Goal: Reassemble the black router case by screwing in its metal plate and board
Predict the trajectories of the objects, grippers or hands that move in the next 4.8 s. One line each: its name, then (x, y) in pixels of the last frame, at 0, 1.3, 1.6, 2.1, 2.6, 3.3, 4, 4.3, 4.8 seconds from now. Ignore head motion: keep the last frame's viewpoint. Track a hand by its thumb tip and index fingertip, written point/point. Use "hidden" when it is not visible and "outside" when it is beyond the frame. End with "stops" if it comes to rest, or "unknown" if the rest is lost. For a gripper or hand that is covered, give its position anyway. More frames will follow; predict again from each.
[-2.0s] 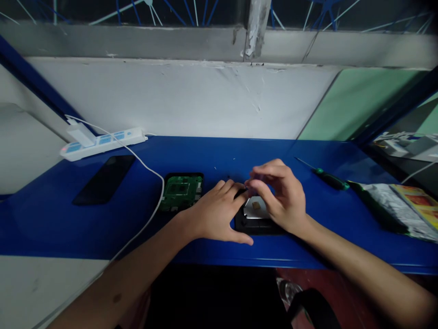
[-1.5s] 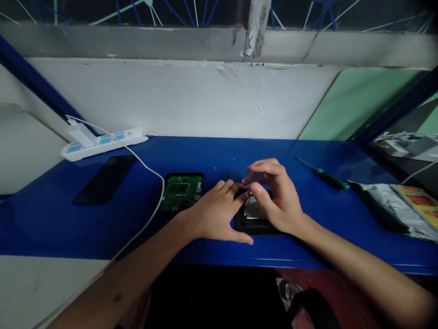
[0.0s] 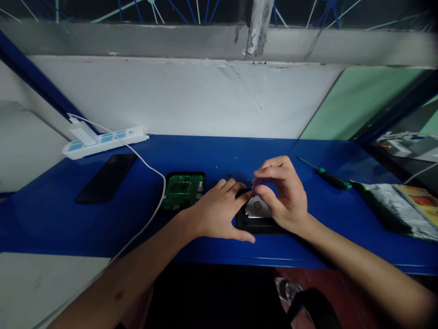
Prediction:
small screwdriver with clear purple and red handle: (254, 184) (254, 183) (253, 184) (254, 185) (255, 184) (257, 186) (258, 190) (263, 184) (262, 187)
left hand: (254, 244)/(254, 197) (254, 244)/(249, 200) (254, 244)/(251, 198) (254, 244)/(251, 198) (254, 244)/(250, 199) (255, 248)/(251, 198) (255, 249)/(254, 194) (253, 221)/(249, 179) (247, 241)/(249, 198)
right hand: (255, 189)/(255, 177) (254, 188)/(255, 168) (253, 189)/(256, 175) (256, 186)/(255, 174) (255, 188)/(256, 173) (266, 178)/(261, 161) (258, 181)/(259, 170) (268, 172)/(268, 161) (263, 175)/(264, 164)

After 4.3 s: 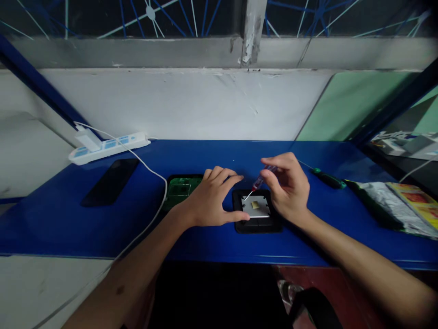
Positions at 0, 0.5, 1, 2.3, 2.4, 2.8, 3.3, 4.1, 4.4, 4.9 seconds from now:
small screwdriver with clear purple and red handle: (257, 184) (257, 186) (256, 182) (253, 174) (252, 173) (254, 168) (263, 166) stops
left hand: (250, 220)/(246, 180) (245, 239)/(247, 198) (246, 237)/(247, 198) (229, 184)/(234, 181) (233, 186)/(233, 182) (228, 179)/(226, 181) (225, 178)/(224, 180) (248, 221)/(248, 189) (248, 246)/(250, 192) (243, 240)/(248, 191)
right hand: (262, 172)/(261, 162) (257, 175)/(257, 165) (263, 174)/(255, 160) (264, 168)/(269, 162) (262, 167)/(268, 164) (266, 162)/(273, 160) (268, 159)/(273, 152) (264, 169)/(263, 163) (261, 173)/(263, 168) (259, 222)/(255, 196)

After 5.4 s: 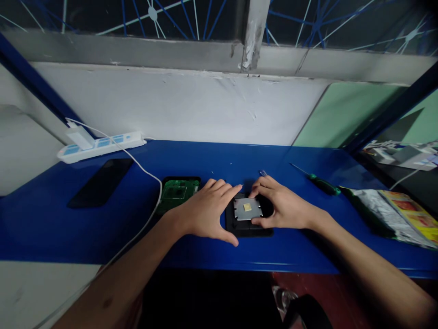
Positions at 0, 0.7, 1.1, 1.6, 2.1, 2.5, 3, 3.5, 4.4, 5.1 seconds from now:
silver metal plate with yellow pad: (248, 208) (248, 208) (248, 205) (248, 196) (247, 193) (245, 191) (245, 191) (241, 195) (245, 197) (244, 189)
left hand: (240, 249)/(244, 188) (240, 247)/(244, 185) (240, 245)/(244, 184) (242, 211)/(243, 181) (241, 205)/(240, 182) (239, 201)/(239, 180) (238, 202)/(238, 180) (241, 204)/(241, 185) (249, 212)/(248, 183) (239, 201)/(237, 179)
right hand: (255, 223)/(251, 201) (255, 222)/(252, 200) (253, 221)/(252, 196) (253, 211)/(254, 186) (252, 208)/(252, 182) (252, 207)/(252, 181) (252, 206)/(252, 179) (248, 216)/(248, 185) (246, 212)/(244, 186) (253, 203)/(253, 179)

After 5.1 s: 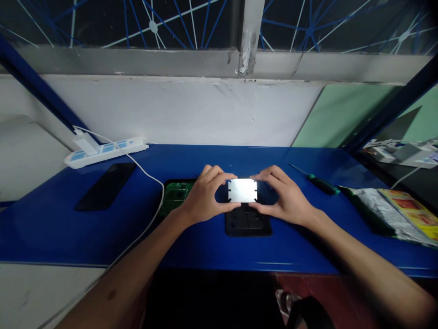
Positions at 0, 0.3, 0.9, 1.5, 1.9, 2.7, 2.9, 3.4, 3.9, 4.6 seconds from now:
left hand: (238, 202)/(236, 181) (239, 203)/(237, 181) (239, 203)/(237, 180) (238, 206)/(238, 184) (246, 209)/(241, 185) (243, 207)/(239, 184) (240, 205)/(236, 184) (237, 203)/(235, 182) (238, 203)/(235, 183) (239, 208)/(239, 186)
right hand: (252, 204)/(251, 180) (253, 204)/(251, 180) (253, 205)/(251, 181) (249, 211)/(248, 185) (246, 221)/(244, 176) (244, 206)/(244, 186) (247, 206)/(246, 184) (250, 203)/(249, 182) (250, 205)/(250, 183) (248, 210)/(248, 187)

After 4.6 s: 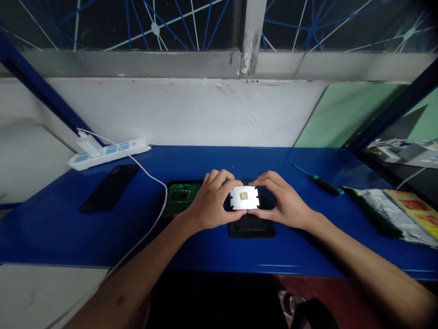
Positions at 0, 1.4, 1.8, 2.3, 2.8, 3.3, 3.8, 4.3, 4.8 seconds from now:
small screwdriver with clear purple and red handle: hidden hidden (269, 175) (277, 171) (255, 177) (253, 178) (268, 175) (275, 176) (275, 177)
silver metal plate with yellow pad: (244, 197) (250, 210) stops
tiny black screw: hidden hidden (227, 183) (227, 183) (227, 183) (228, 183) (247, 193) (259, 200) (260, 202)
left hand: (242, 209)/(242, 187) (250, 219)/(248, 202) (216, 175)/(223, 177) (211, 176)/(220, 173) (216, 174)/(224, 176) (218, 175)/(224, 177) (232, 190)/(237, 194) (235, 194)/(240, 197) (239, 198)/(242, 198)
right hand: (251, 211)/(251, 188) (266, 175)/(265, 170) (267, 181)/(264, 172) (281, 165)/(288, 151) (259, 176)/(272, 171) (257, 177)/(270, 173) (274, 164)/(279, 158) (279, 162)/(282, 157) (278, 162)/(281, 157)

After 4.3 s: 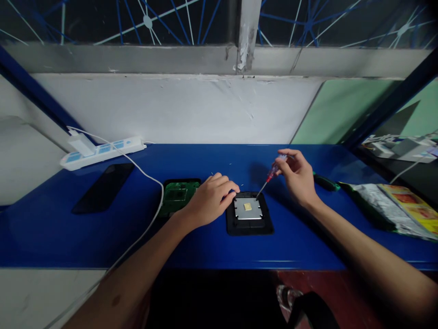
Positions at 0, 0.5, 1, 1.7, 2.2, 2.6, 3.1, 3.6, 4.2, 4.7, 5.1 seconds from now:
small screwdriver with clear purple and red handle: (272, 173) (272, 174) (272, 173) (273, 173) (272, 174) (269, 174) (267, 174) (268, 177) (268, 178) stops
left hand: (232, 192)/(237, 195) (237, 196)/(239, 196) (256, 217)/(254, 201) (254, 215)/(257, 204) (255, 218)/(253, 203) (258, 231)/(252, 199) (253, 248)/(247, 201) (252, 244)/(248, 201) stops
right hand: (276, 159)/(279, 154) (275, 159)/(278, 154) (273, 160)/(277, 155) (275, 159)/(277, 154) (275, 161)/(278, 154) (273, 171)/(274, 152) (273, 176)/(272, 155) (268, 180)/(270, 160) (271, 177)/(271, 160) (280, 175)/(273, 154) (273, 179)/(270, 161)

